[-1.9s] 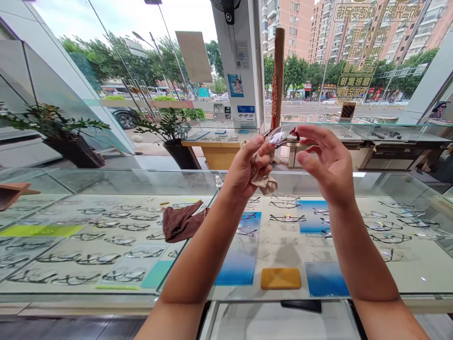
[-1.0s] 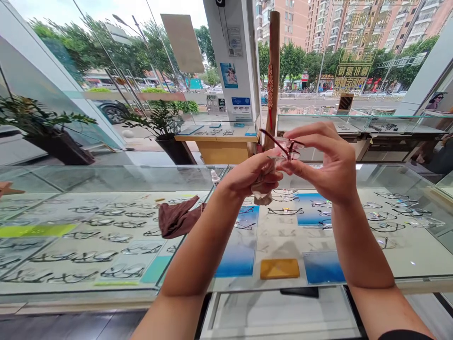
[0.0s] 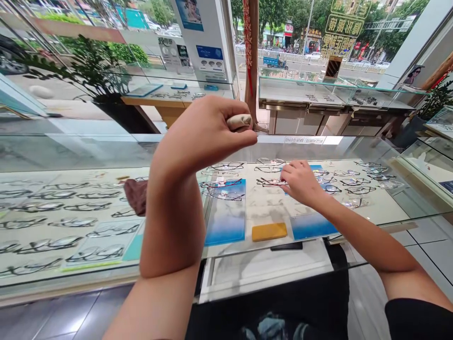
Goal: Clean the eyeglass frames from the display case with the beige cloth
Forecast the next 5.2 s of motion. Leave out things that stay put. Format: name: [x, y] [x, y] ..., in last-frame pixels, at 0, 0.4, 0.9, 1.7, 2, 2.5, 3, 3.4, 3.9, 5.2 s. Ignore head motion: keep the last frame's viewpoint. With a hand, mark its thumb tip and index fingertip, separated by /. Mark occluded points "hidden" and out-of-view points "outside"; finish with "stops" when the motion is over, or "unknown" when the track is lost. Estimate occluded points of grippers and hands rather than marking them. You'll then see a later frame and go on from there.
red-framed eyeglasses: [282, 184] [274, 194] stops
black half-rim eyeglasses: [270, 181] [270, 181] [270, 181] [274, 181] [273, 180] [277, 143] [277, 126] [277, 120] [274, 108] [291, 109]
beige cloth: [239, 122] [239, 125] [245, 145] [241, 153] [235, 147] [205, 95] [244, 108] [250, 109] [243, 96] [248, 107]
left hand: [249, 138]/[243, 139] [250, 141]/[249, 144] [250, 157]/[237, 156] [244, 167]/[232, 162] [243, 164]/[230, 161] [233, 119]/[232, 128] [263, 121]/[254, 137] [273, 117]/[264, 120] [278, 113]/[266, 103] [258, 109]/[260, 101]
right hand: [282, 183]/[283, 182] [275, 196]/[277, 192] [276, 198]/[277, 195] [278, 179]/[277, 181] [279, 180]/[276, 184] [285, 132]/[277, 141] [287, 124]/[276, 129] [286, 122]/[272, 122] [280, 108]/[283, 111] [294, 96]/[296, 109]

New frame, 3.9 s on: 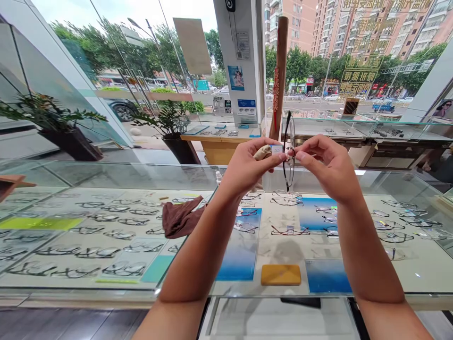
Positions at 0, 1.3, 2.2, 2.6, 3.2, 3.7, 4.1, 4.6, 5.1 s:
black half-rim eyeglasses: [290, 152] [304, 152] [313, 141] [325, 138] [325, 136] [325, 137] [326, 154] [296, 186] [283, 194]
beige cloth: [263, 152] [266, 156] [289, 175] [271, 182] [243, 194] stops
small spray bottle: [219, 177] [219, 177] [219, 177] [219, 177] [219, 177] [218, 180] [222, 165] [255, 195] [263, 194]
left hand: [293, 157]/[283, 147] [276, 153]/[278, 146] [294, 177]/[294, 177] [267, 177]/[266, 177] [249, 172]/[247, 168] [226, 182]/[217, 174] [232, 164]/[230, 161] [252, 163]/[264, 186] [270, 181]/[267, 191]
right hand: [294, 154]/[297, 155] [306, 145]/[309, 153] [318, 129]/[303, 139] [330, 125]/[313, 133] [329, 128]/[318, 134] [330, 128]/[327, 134] [332, 144]/[329, 148] [289, 182]/[293, 186] [276, 195]/[281, 199]

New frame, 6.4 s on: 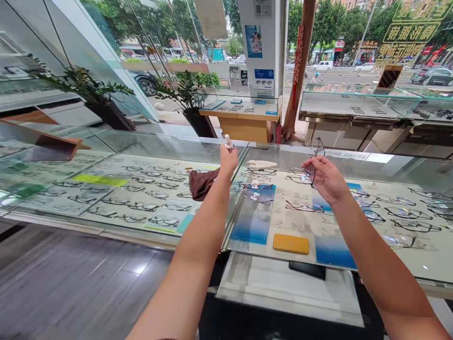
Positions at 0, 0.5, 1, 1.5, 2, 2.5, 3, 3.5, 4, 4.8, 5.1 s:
black half-rim eyeglasses: [313, 165] [314, 165] [315, 164] [316, 163] [318, 162] [316, 163] [318, 163] [317, 164] [311, 170] [310, 171] [326, 137]
beige cloth: [262, 164] [262, 164] [272, 166] [275, 159] [298, 200] [300, 194] [303, 184] [310, 179] [305, 185] [311, 187] [328, 161]
small spray bottle: [229, 144] [223, 151] [225, 154] stops
left hand: [235, 150]/[234, 144] [231, 152]/[224, 150] [269, 162]/[270, 166] [266, 158]/[269, 158] [301, 212]/[300, 208] [302, 215]/[296, 215] [294, 179]/[291, 174] [296, 164]/[295, 166] [305, 174]/[302, 177] [312, 178]/[306, 179] [328, 164]/[319, 159]
right hand: [311, 158]/[313, 164] [312, 158]/[314, 163] [315, 157]/[315, 161] [316, 154]/[316, 160] [316, 152]/[317, 160] [314, 153]/[316, 161] [315, 152]/[316, 160] [316, 153]/[315, 160] [311, 159]/[311, 165] [309, 158]/[310, 164] [328, 126]/[324, 136]

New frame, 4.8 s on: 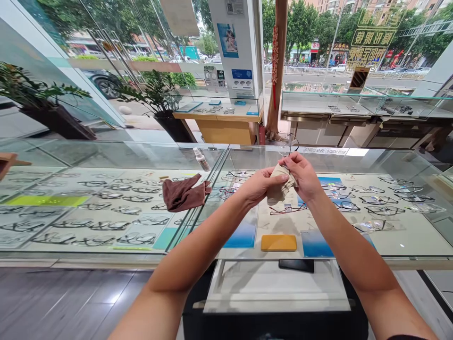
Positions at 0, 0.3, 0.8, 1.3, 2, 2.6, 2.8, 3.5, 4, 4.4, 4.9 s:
black half-rim eyeglasses: [289, 170] [297, 137] [310, 112] [305, 114] [300, 111] [300, 113] [298, 112] [297, 111] [296, 111] [291, 124] [284, 126]
beige cloth: [281, 187] [289, 161] [292, 153] [293, 152] [290, 144] [286, 147] [285, 145] [287, 148] [287, 146] [268, 137] [264, 135]
left hand: [291, 176]/[287, 178] [301, 163]/[294, 158] [315, 150]/[302, 150] [312, 143]/[305, 146] [299, 115]/[299, 116] [305, 126]/[300, 120] [298, 115]/[296, 118] [303, 135]/[300, 128] [286, 109]/[292, 128] [258, 90]/[268, 125] [264, 93]/[266, 120]
right hand: [285, 158]/[288, 163] [296, 126]/[296, 136] [307, 103]/[309, 115] [304, 106]/[308, 118] [297, 104]/[300, 119] [301, 104]/[302, 117] [295, 106]/[300, 120] [299, 104]/[299, 116] [296, 102]/[295, 115] [295, 113]/[298, 125] [284, 127]/[288, 136]

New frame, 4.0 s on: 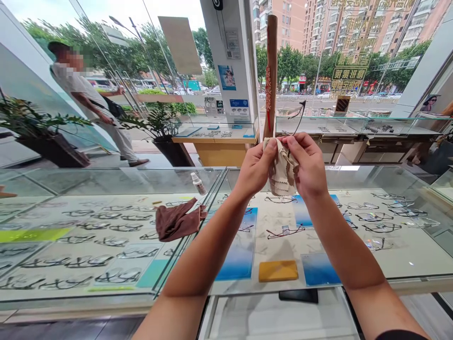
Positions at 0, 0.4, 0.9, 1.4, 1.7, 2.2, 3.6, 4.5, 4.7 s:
black half-rim eyeglasses: [287, 139] [284, 150] [277, 152] [277, 153] [275, 155] [275, 153] [279, 153] [278, 157] [282, 152]
beige cloth: [281, 169] [263, 161] [260, 160] [258, 159] [257, 160] [257, 159] [266, 158] [267, 160] [269, 162]
left hand: [278, 139]/[285, 152] [253, 123]/[263, 150] [259, 126]/[262, 146] [261, 126]/[260, 144] [259, 136]/[257, 143] [265, 140]/[264, 141] [271, 136]/[275, 141] [273, 132]/[267, 148] [272, 138]/[269, 152]
right hand: [287, 133]/[286, 142] [287, 141]/[290, 150] [277, 153]/[282, 160] [273, 155]/[280, 162] [271, 157]/[279, 163] [275, 155]/[282, 161] [276, 155]/[283, 162] [275, 158]/[284, 166] [282, 155]/[289, 163]

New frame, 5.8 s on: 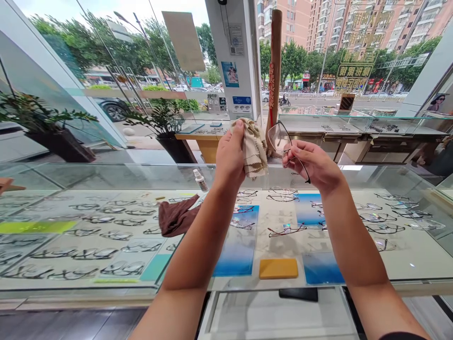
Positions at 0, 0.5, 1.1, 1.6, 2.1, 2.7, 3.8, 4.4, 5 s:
black half-rim eyeglasses: [287, 149] [302, 153] [302, 166] [282, 123] [289, 124] [288, 121] [279, 120] stops
beige cloth: [253, 149] [236, 142] [246, 159] [219, 135] [228, 137] [231, 137] [229, 144] [228, 136] [235, 137]
left hand: [244, 116]/[253, 128] [256, 132]/[244, 145] [290, 176]/[284, 149] [262, 138]/[242, 108] [264, 140]/[247, 105] [267, 140]/[247, 110] [270, 141]/[236, 109] [264, 136]/[240, 108] [266, 133]/[249, 114]
right hand: [290, 147]/[291, 157] [303, 144]/[304, 156] [302, 158]/[307, 171] [308, 146]/[316, 116] [309, 140]/[321, 112] [308, 137]/[322, 101] [300, 134]/[309, 117] [305, 131]/[315, 111] [305, 131]/[320, 109]

